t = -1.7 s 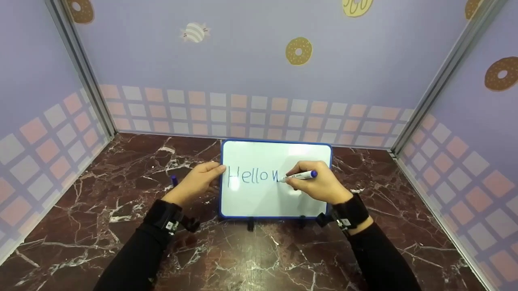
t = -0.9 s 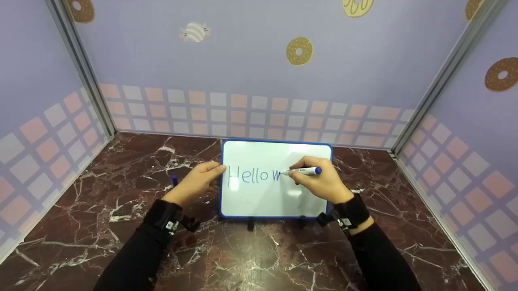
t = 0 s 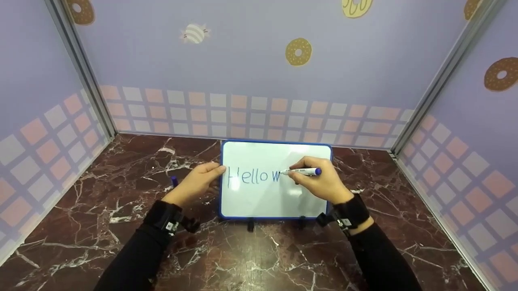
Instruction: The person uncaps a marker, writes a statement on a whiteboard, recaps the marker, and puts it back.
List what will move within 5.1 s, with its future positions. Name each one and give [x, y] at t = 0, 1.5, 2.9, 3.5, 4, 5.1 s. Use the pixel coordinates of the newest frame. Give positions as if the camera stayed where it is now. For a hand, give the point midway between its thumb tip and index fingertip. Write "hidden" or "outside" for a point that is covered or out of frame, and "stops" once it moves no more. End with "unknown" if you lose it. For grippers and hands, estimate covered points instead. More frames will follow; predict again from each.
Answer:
white marker with blue end: [302, 171] [306, 175] [308, 172] [304, 175] [308, 173] [314, 174]
right hand: [287, 170] [291, 176] [294, 172] [289, 176] [292, 173] [300, 172]

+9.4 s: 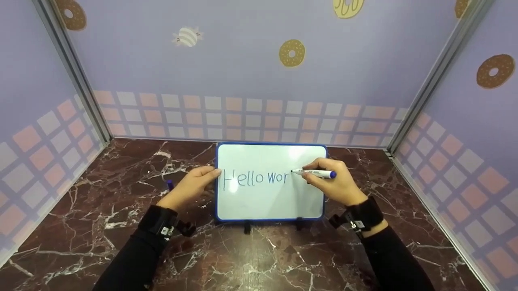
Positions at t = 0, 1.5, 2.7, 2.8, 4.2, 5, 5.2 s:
white marker with blue end: [315, 173] [317, 177] [325, 170] [326, 170] [323, 171] [321, 176] [321, 177]
right hand: [301, 171] [301, 177] [312, 169] [311, 168] [309, 169] [307, 176] [306, 178]

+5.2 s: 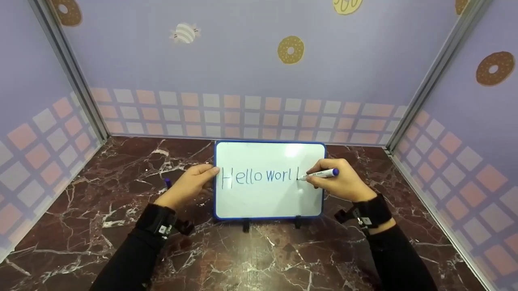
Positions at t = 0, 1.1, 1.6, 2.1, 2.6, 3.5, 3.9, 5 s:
white marker with blue end: [320, 175] [321, 171] [322, 173] [323, 173] [327, 172] [331, 167] [331, 166] [330, 170]
right hand: [304, 176] [306, 172] [307, 175] [309, 175] [312, 173] [317, 165] [316, 164] [315, 171]

